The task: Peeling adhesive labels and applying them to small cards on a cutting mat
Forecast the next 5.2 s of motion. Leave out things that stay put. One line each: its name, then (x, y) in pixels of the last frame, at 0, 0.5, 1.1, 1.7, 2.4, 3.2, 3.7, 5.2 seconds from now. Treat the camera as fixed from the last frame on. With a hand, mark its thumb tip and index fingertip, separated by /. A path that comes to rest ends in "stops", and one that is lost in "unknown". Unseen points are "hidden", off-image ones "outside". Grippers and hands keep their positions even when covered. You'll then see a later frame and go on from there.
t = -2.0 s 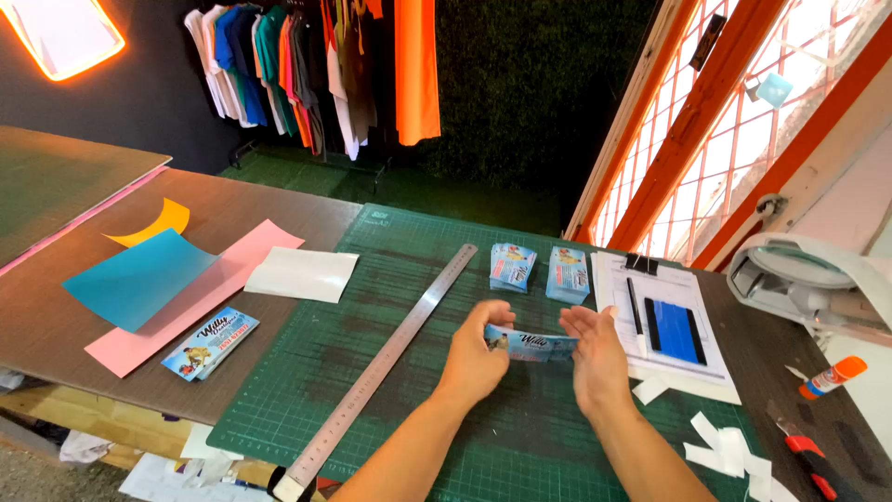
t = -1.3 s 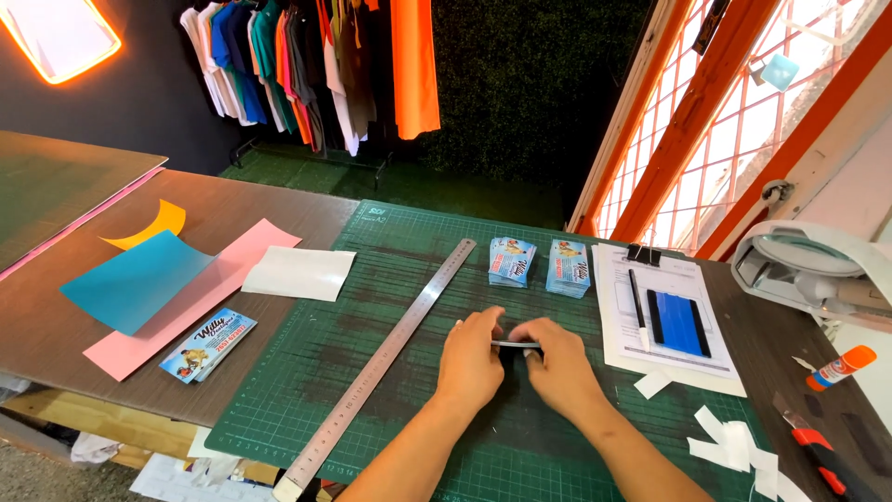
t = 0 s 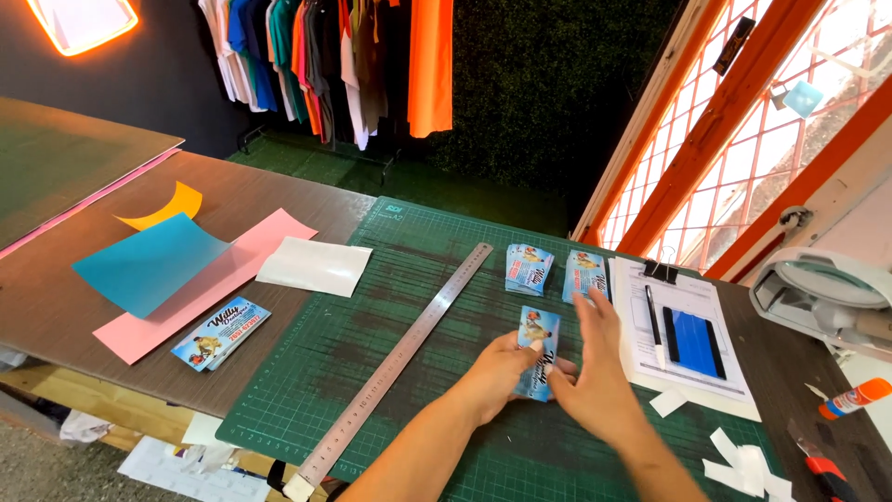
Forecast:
squared stack of blue printed cards: (537, 354) (547, 268) (521, 266) (529, 265) (542, 272) (529, 266) stops
loose bunch of blue printed cards: (222, 333) (222, 333) (222, 333) (222, 333) (222, 333) (238, 321) (358, 315) (536, 350)
left hand: (544, 344)/(555, 345) (518, 324)/(513, 312) (512, 326)/(517, 329) (510, 236)/(504, 241) (516, 222)/(505, 214) (243, 345)/(226, 323) (378, 332)/(387, 334) (550, 350)/(540, 341)
right hand: (550, 368)/(569, 295) (535, 308)/(549, 237) (519, 301)/(508, 222) (559, 224)/(557, 234) (557, 252)/(558, 251) (489, 296)/(490, 244) (479, 377)/(469, 347) (604, 340)/(596, 329)

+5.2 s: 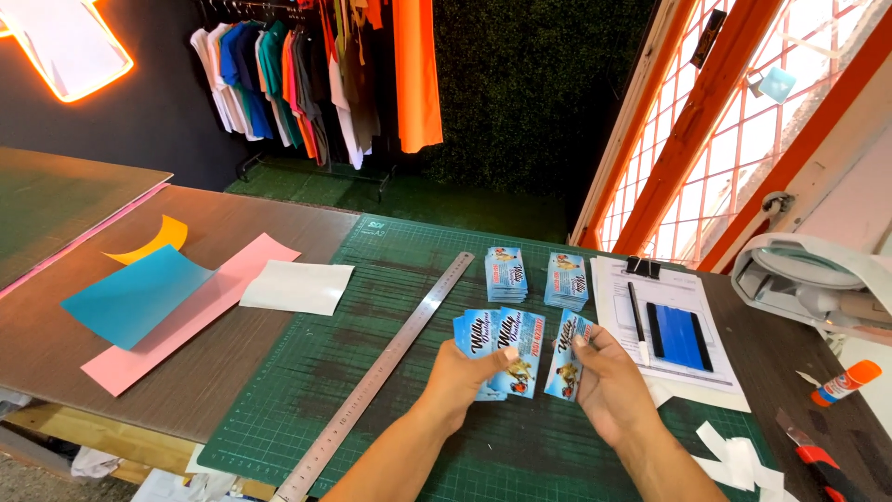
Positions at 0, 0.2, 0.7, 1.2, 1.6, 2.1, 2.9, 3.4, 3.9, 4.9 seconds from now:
loose bunch of blue printed cards: (502, 351) (502, 348) (501, 354) (492, 357) (512, 370) (484, 329) (450, 311) (450, 306) (478, 322) (489, 351)
single blue printed card: (569, 356) (608, 364) (560, 361) (615, 370) (567, 365) (576, 332) (548, 282) (498, 260) (501, 268) (501, 268)
left hand: (516, 351)/(510, 343) (516, 345)/(511, 345) (521, 353)/(466, 358) (510, 334)/(521, 356) (546, 392)/(539, 379) (506, 349)/(499, 344) (479, 324)/(469, 329) (477, 325)/(468, 315) (508, 343)/(499, 339) (498, 347)/(508, 343)
right hand: (574, 337)/(567, 327) (587, 337)/(568, 326) (578, 332)/(561, 338) (602, 341)/(599, 328) (588, 332)/(582, 337) (608, 329)/(617, 302) (569, 293)/(582, 281) (518, 263)/(522, 266) (499, 317)/(503, 320) (566, 338)/(565, 327)

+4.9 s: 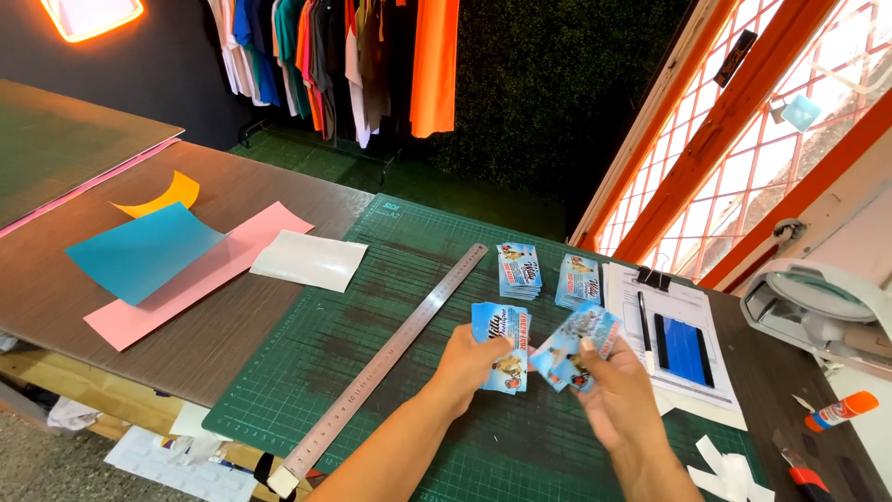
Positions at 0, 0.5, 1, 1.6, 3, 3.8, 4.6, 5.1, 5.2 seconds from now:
loose bunch of blue printed cards: (502, 346) (504, 349) (498, 346) (503, 348) (498, 344) (465, 329) (483, 336) (533, 360) (539, 361)
small stack of blue printed cards: (574, 347) (572, 352) (575, 355) (573, 359) (570, 360) (532, 365) (559, 372) hidden hidden
left hand: (510, 343)/(520, 340) (507, 332)/(494, 334) (500, 325)/(520, 339) (517, 332)/(528, 341) (513, 333)/(524, 341) (473, 318)/(491, 307) (498, 322)/(508, 315) (541, 370)/(554, 366) (545, 369)/(554, 366)
right hand: (580, 341)/(579, 330) (579, 341)/(577, 334) (583, 343)/(585, 330) (576, 346)/(573, 335) (571, 346)/(571, 326) (574, 409)/(542, 343) (557, 378)/(568, 313) (508, 439)/(577, 310) (531, 379)/(608, 297)

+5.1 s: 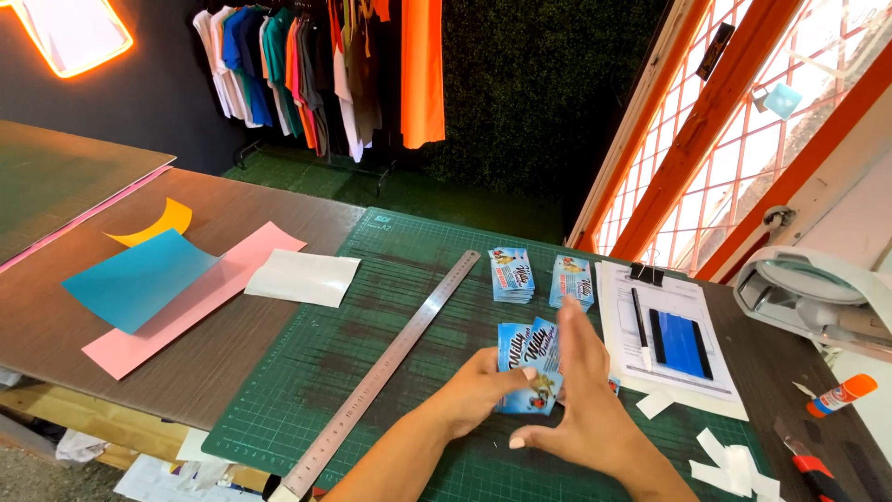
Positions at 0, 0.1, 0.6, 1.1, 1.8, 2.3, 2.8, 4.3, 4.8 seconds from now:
loose bunch of blue printed cards: (528, 364) (533, 364) (516, 357) (512, 360) (507, 360) (506, 357) (506, 360) (537, 378) (544, 380)
left hand: (536, 373)/(549, 368) (540, 372)/(549, 368) (534, 364)/(532, 362) (531, 369)/(528, 364) (532, 360)/(524, 356) (532, 360)/(517, 364) (531, 363)/(524, 360) (528, 369)/(523, 375) (533, 372)/(510, 383)
right hand: (506, 444)/(567, 311) (525, 383)/(597, 297) (566, 358)/(580, 338) (562, 353)/(554, 339) (575, 353)/(581, 344) (572, 355)/(572, 337) (557, 371)/(559, 354) (558, 364)/(561, 345) (563, 368)/(566, 350)

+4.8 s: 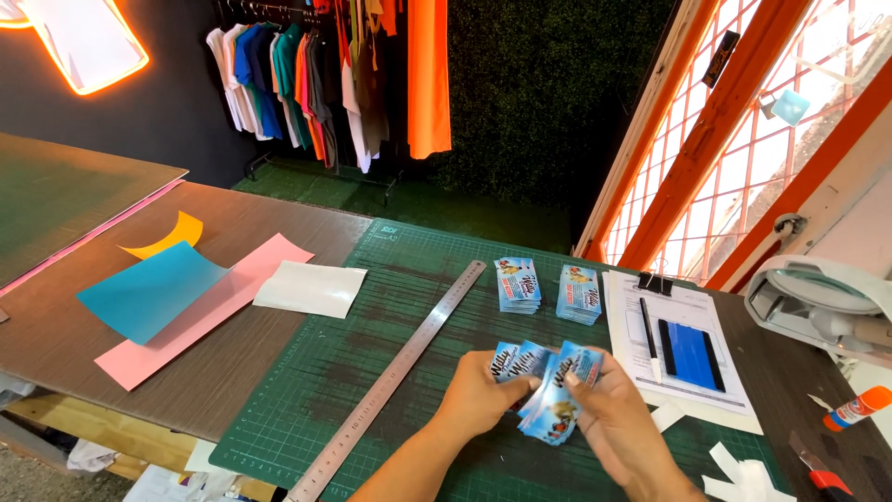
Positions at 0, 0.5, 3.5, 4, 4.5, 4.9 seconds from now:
loose bunch of blue printed cards: (546, 388) (542, 383) hidden hidden hidden (516, 379)
left hand: (535, 379)/(512, 390) (481, 334)/(474, 378) unknown

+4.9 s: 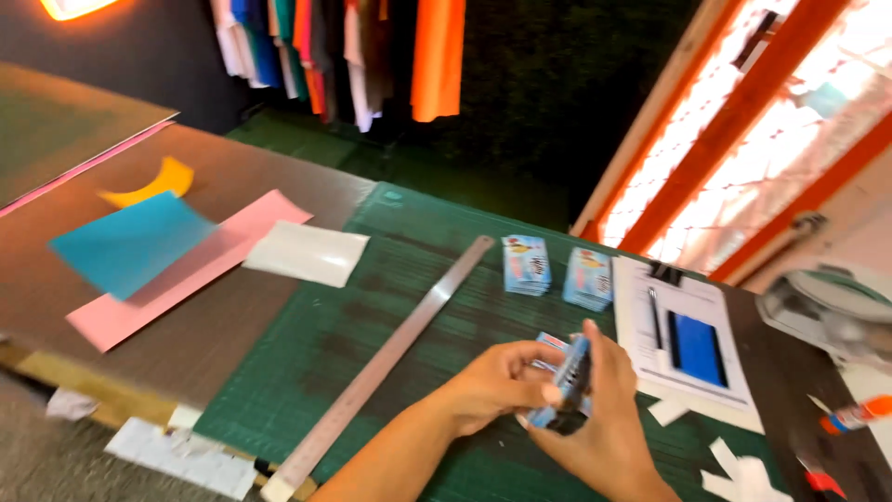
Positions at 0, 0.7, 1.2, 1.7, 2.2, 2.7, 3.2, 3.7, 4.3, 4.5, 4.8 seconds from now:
loose bunch of blue printed cards: (564, 386) (653, 372) (559, 329) (275, 277) (261, 287) stops
small stack of blue printed cards: (549, 349) (549, 349) (549, 349) (610, 366) (620, 343) (575, 381) (502, 389) (537, 369) (389, 320) stops
steel ruler with taped end: (389, 360) (389, 360) (389, 360) (389, 360) (389, 360) (389, 360) (389, 360) (462, 321) (431, 291) stops
left hand: (558, 391)/(566, 364) (625, 387)/(627, 355) (508, 352)/(505, 347) (275, 304)/(261, 280) (390, 352)/(391, 304) (542, 406)/(541, 373) (478, 411)/(496, 356) (425, 438)/(429, 388) (337, 388)/(335, 350) (339, 370)/(347, 337) (368, 349)/(376, 294)
right hand: (527, 417)/(591, 325) (654, 377)/(663, 354) (644, 366)/(639, 336) (592, 393)/(638, 339) (619, 352)/(612, 332) (567, 394)/(561, 373) (527, 414)/(542, 350) (543, 381)/(532, 353) (410, 309)/(401, 304) (400, 326)/(404, 288) (413, 350)/(409, 297)

